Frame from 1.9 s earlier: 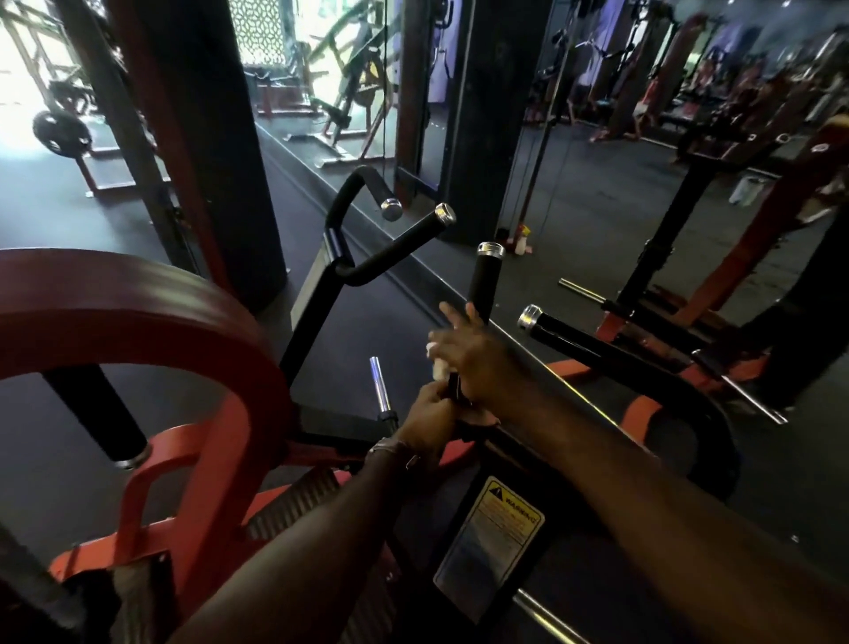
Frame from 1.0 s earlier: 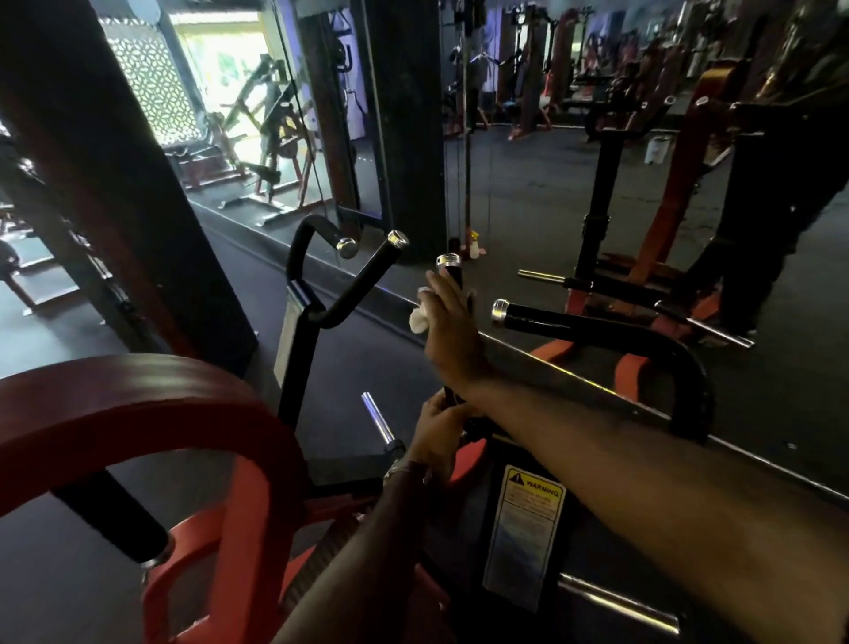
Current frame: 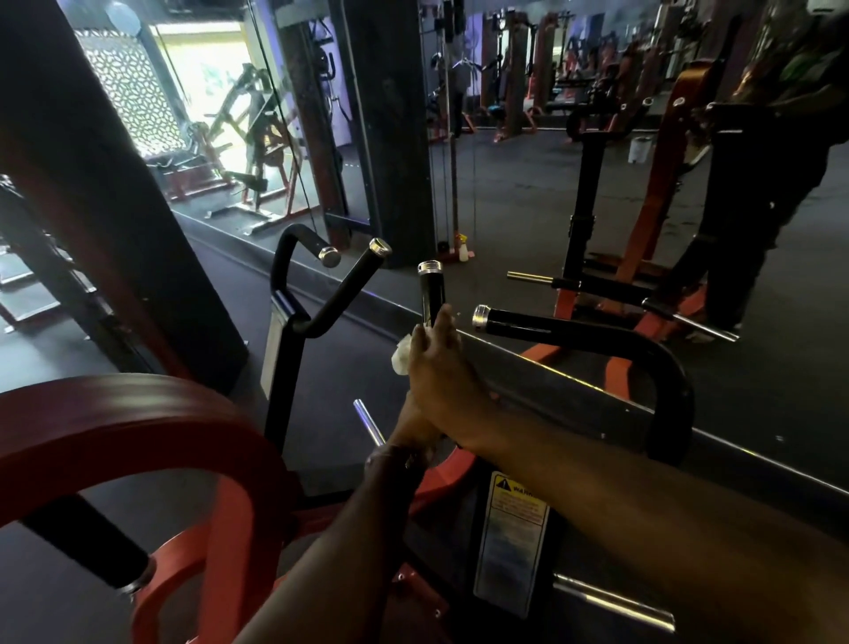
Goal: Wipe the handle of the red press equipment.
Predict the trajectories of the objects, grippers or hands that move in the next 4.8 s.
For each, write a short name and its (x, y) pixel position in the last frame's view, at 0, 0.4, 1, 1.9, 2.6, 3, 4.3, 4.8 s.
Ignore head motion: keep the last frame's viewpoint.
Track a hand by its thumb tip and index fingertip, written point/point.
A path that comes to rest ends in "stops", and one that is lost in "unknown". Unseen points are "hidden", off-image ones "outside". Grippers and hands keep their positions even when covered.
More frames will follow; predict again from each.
crumpled white wipe: (398, 327) (396, 328) (403, 288) (443, 351) (422, 264) (415, 268) (399, 291) (402, 334)

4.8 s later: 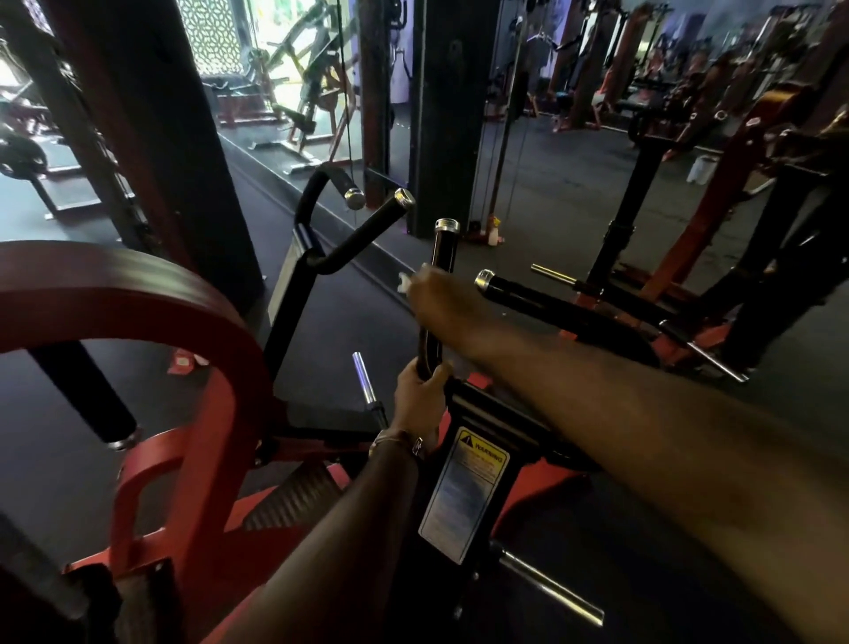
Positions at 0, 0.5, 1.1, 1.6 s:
crumpled white wipe: (405, 283) (405, 355) (519, 397) outside
left hand: (456, 364)/(454, 369) (444, 395)/(450, 379) (515, 412)/(517, 402) outside
right hand: (416, 289)/(418, 299) (421, 363)/(409, 356) (534, 419)/(528, 383) outside

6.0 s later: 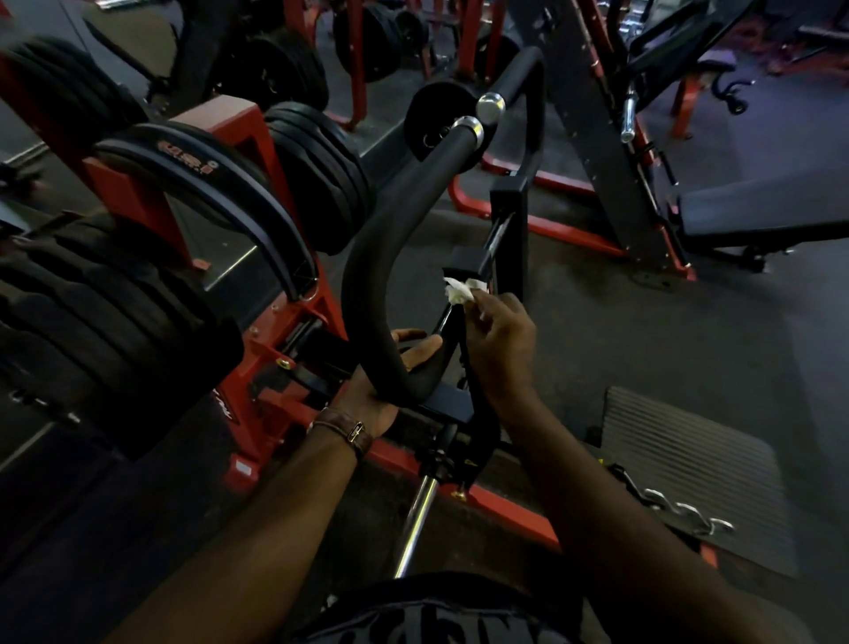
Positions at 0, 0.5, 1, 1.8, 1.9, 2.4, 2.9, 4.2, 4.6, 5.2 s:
crumpled white wipe: hidden (436, 310) (421, 338) (445, 380) (450, 371) (438, 323) (409, 358) hidden hidden (402, 312)

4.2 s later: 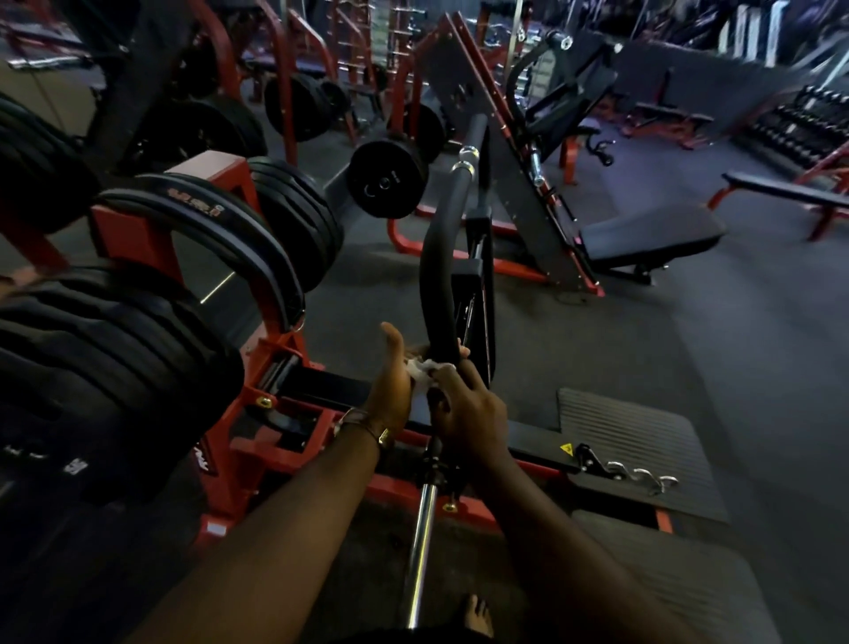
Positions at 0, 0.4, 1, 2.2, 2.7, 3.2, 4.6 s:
crumpled white wipe: hidden hidden (454, 292) (426, 311) (440, 272) (464, 193) (450, 257)

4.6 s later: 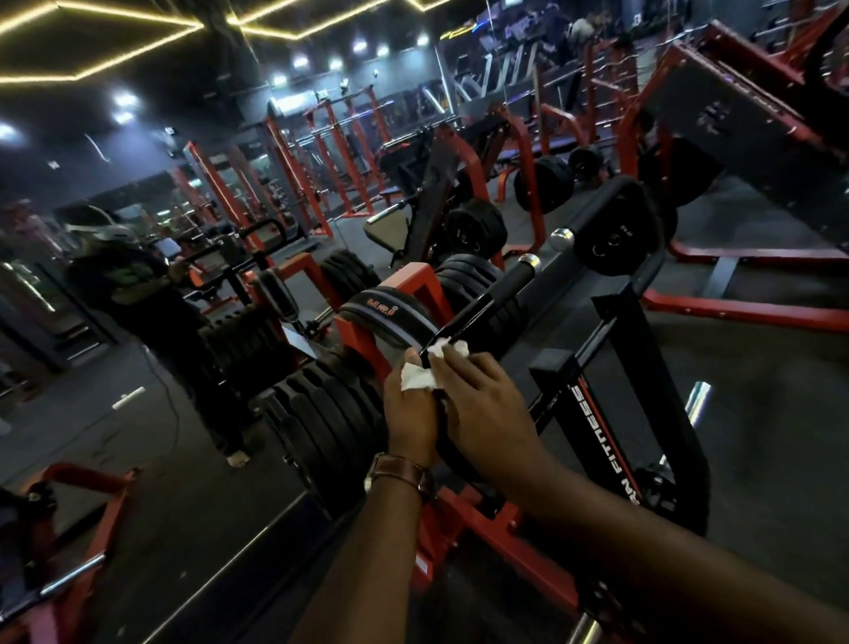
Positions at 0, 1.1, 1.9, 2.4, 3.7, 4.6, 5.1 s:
crumpled white wipe: (424, 369) (430, 321) (484, 335) (470, 287) (498, 276) (548, 251) (521, 244)
left hand: (419, 357)/(440, 358) (416, 340)/(435, 373) (426, 337)/(434, 344) (459, 336)/(436, 342) (468, 331)/(442, 324) (485, 313)/(457, 324) (497, 298)/(472, 306)
right hand: (446, 387)/(442, 350) (463, 328)/(452, 307) (488, 322)/(483, 319) (486, 316)/(485, 273) (506, 285)/(512, 263) (539, 251)/(527, 255) (535, 245)/(515, 255)

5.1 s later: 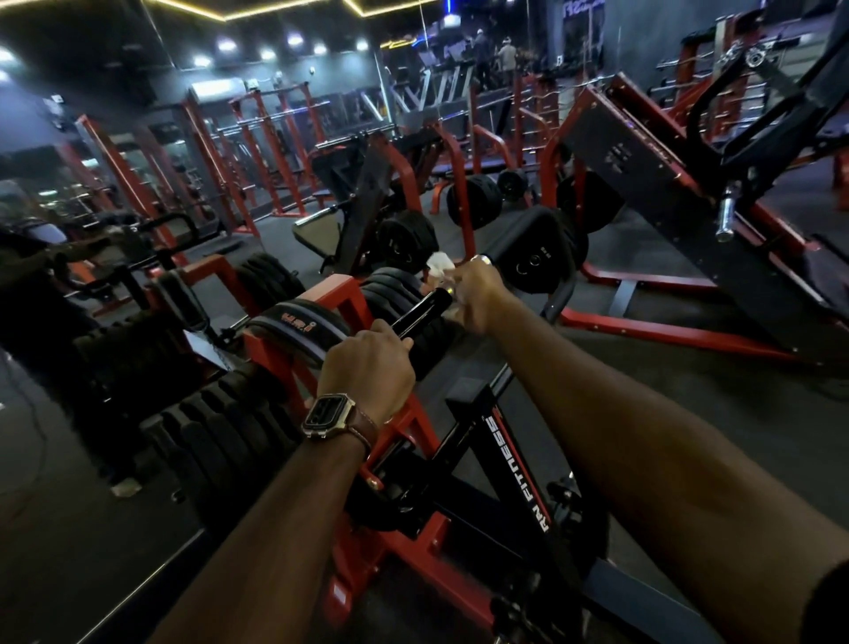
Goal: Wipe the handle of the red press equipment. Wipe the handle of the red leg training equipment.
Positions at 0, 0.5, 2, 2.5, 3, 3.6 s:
crumpled white wipe: (439, 270) (382, 321) (320, 408) (427, 568) outside hidden
left hand: (410, 329)/(384, 336) (389, 346)/(382, 344) (338, 457)/(344, 436) unknown
right hand: (453, 272)/(433, 281) (384, 331)/(384, 322) (330, 421)/(315, 405) (435, 557)/(425, 524) unknown

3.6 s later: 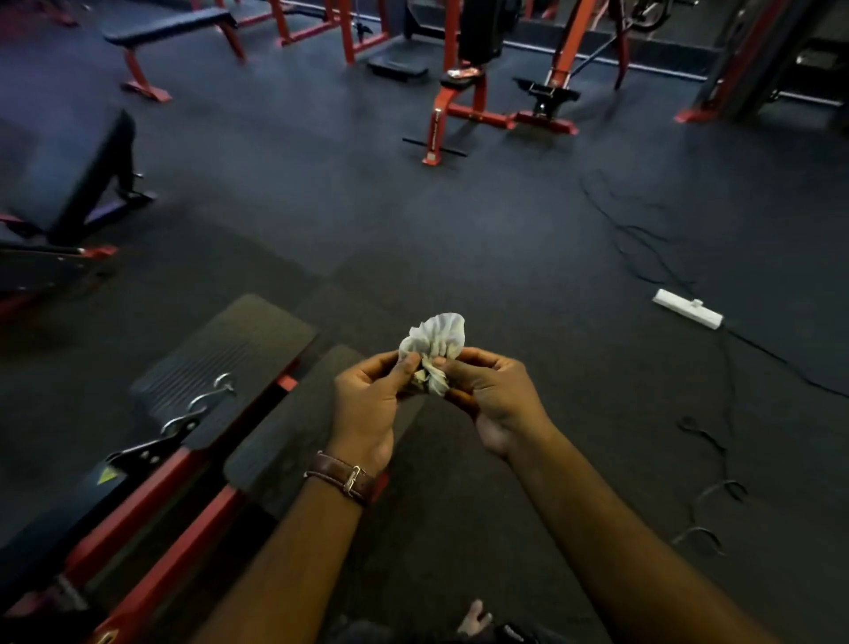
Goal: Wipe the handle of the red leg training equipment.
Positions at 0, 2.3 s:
crumpled white wipe: (432, 351) (273, 41)
left hand: (423, 359)/(429, 355) (274, 48)/(277, 38)
right hand: (442, 364)/(442, 355) (277, 44)/(275, 48)

